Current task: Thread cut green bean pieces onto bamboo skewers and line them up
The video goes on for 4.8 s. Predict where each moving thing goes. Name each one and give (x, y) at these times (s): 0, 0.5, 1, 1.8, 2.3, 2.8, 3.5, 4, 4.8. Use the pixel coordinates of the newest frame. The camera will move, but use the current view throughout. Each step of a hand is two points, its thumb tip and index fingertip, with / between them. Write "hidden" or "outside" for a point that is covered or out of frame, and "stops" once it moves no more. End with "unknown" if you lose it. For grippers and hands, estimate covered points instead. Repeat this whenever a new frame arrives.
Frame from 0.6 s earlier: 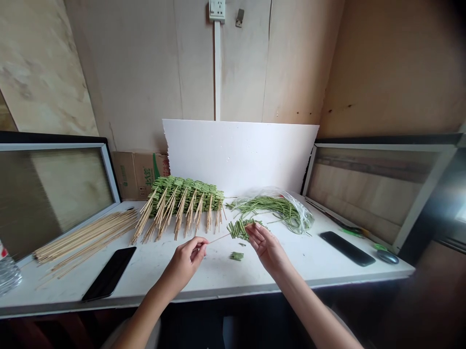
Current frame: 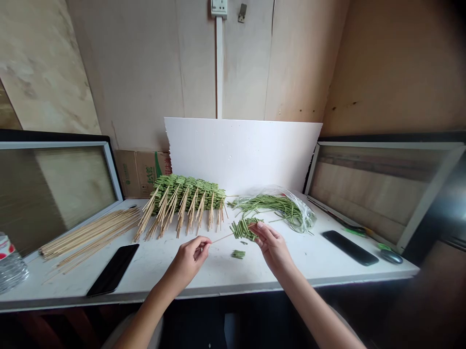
bamboo skewer with green bean pieces: (232, 234) (232, 235) (233, 236) (236, 235) (237, 237) (234, 236) (217, 231) (217, 232) (220, 237)
left hand: (210, 247)/(212, 247) (210, 247)/(212, 248) (211, 249)/(213, 251) (214, 251)/(219, 248) (214, 252)/(220, 250) (212, 248)/(216, 249) (200, 242)/(203, 243) (199, 243)/(203, 244) (202, 246)/(205, 248)
right hand: (259, 224)/(256, 223) (257, 226)/(255, 225) (255, 228)/(253, 227) (260, 223)/(258, 223) (256, 228)/(255, 229) (252, 231)/(253, 235) (248, 240)/(245, 242) (253, 235)/(252, 231) (277, 236)/(274, 234)

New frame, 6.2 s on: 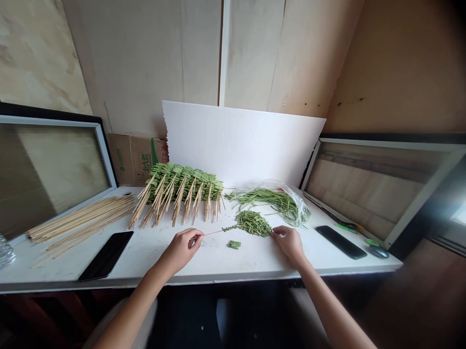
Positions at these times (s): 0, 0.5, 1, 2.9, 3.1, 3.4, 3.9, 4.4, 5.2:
bamboo skewer with green bean pieces: (221, 231) (219, 230) (218, 216) (222, 198) (223, 198) (223, 198) (225, 199) (229, 229) (230, 232)
cut green bean piece: (272, 232) (271, 225) (244, 232) (272, 213) (272, 214) (274, 213) (276, 213) (264, 219) (251, 225)
left hand: (202, 237)/(204, 239) (201, 237)/(204, 239) (214, 238)/(212, 242) (240, 214)/(231, 218) (243, 212)/(232, 218) (240, 217)/(235, 217) (231, 210)/(230, 218) (212, 239)/(215, 243) (213, 242)/(215, 247)
right hand: (274, 232)/(273, 231) (270, 227)/(271, 223) (245, 234)/(244, 231) (272, 216)/(271, 213) (272, 216)/(271, 213) (274, 215)/(273, 213) (276, 215)/(275, 214) (266, 218)/(262, 215) (259, 224)/(254, 221)

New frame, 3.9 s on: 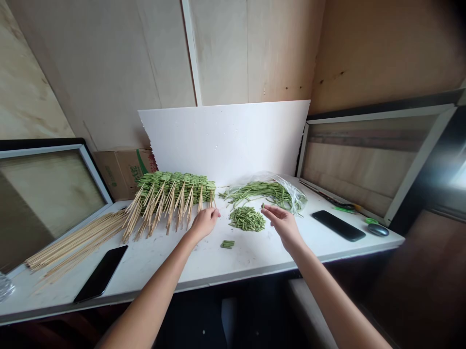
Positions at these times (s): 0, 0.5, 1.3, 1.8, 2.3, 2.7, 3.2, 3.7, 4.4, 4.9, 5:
bamboo skewer with green bean pieces: (212, 200) (216, 231) (216, 233) (216, 234) (215, 234) (215, 237) (215, 236) (203, 226) (204, 229) (208, 232) (208, 232)
cut green bean piece: (262, 207) (249, 216) (236, 223) (235, 225) (232, 225) (233, 228) (231, 231) hidden hidden hidden hidden
cut green bean piece: hidden hidden hidden hidden hidden hidden hidden hidden (229, 242) (231, 227) (233, 221)
left hand: (219, 211)/(220, 218) (198, 244)/(203, 247) (199, 246)/(203, 251) (198, 247)/(202, 253) (195, 247)/(200, 251) (195, 249)/(201, 253) (194, 249)/(200, 251) (185, 241)/(190, 244) (186, 243)/(190, 246) (189, 245)/(194, 248) (190, 246)/(194, 248)
right hand: (261, 209)/(262, 207) (250, 214)/(247, 211) (243, 221)/(240, 219) (241, 223)/(241, 220) (239, 226)/(239, 224) (237, 227)/(237, 226) (232, 231)/(232, 230) (230, 242)/(227, 239) (234, 241)/(230, 241) (234, 223)/(233, 223) (236, 223)/(235, 219)

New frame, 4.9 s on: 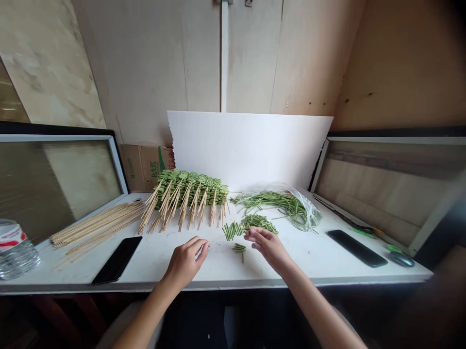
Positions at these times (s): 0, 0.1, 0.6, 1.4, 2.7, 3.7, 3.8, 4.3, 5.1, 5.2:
cut green bean piece: hidden hidden hidden hidden hidden hidden (242, 252) (254, 233) stops
left hand: (206, 245)/(209, 248) (207, 246)/(210, 249) (209, 247)/(211, 251) (210, 249)/(213, 253) (213, 253)/(216, 255) (205, 245)/(208, 248) stops
right hand: (252, 230)/(249, 230) (254, 230)/(251, 226) (256, 228)/(250, 228) (255, 228)/(252, 228) (255, 233)/(252, 233) (245, 255)/(242, 261) (245, 253)/(242, 258) (255, 233)/(255, 228) (258, 230)/(256, 228) (259, 229)/(256, 226)

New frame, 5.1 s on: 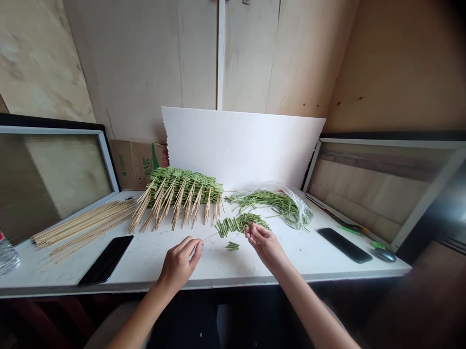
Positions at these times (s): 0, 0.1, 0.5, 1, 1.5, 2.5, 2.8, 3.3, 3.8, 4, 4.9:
right hand: (252, 228)/(249, 226) (252, 227)/(250, 224) (253, 226)/(251, 226) (251, 227)/(249, 223) (251, 226)/(247, 226) (249, 227)/(247, 229) (248, 229)/(246, 231) (248, 229)/(245, 230) (243, 230)/(238, 229) (239, 237)/(237, 236) (244, 224)/(240, 228)

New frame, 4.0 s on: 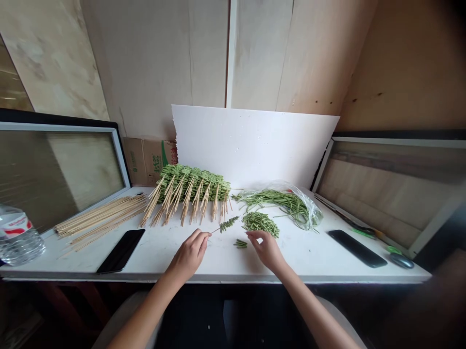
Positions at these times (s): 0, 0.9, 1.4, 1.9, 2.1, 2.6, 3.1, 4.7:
bamboo skewer with green bean pieces: (221, 228) (224, 231) (227, 234) (228, 235) (228, 235) (229, 236) (228, 236) (166, 172)
left hand: (207, 239)/(212, 238) (208, 239)/(213, 240) (211, 242)/(216, 242) (211, 243)/(218, 238) (211, 243)/(218, 239) (210, 244)/(218, 239) (209, 244)/(217, 238) (168, 180)/(164, 180)
right hand: (248, 235)/(245, 234) (254, 223)/(249, 226) (256, 222)/(252, 222) (253, 223)/(249, 225) (253, 224)/(249, 226) (252, 226)/(249, 227) (249, 229)/(248, 230) (267, 239)/(265, 235)

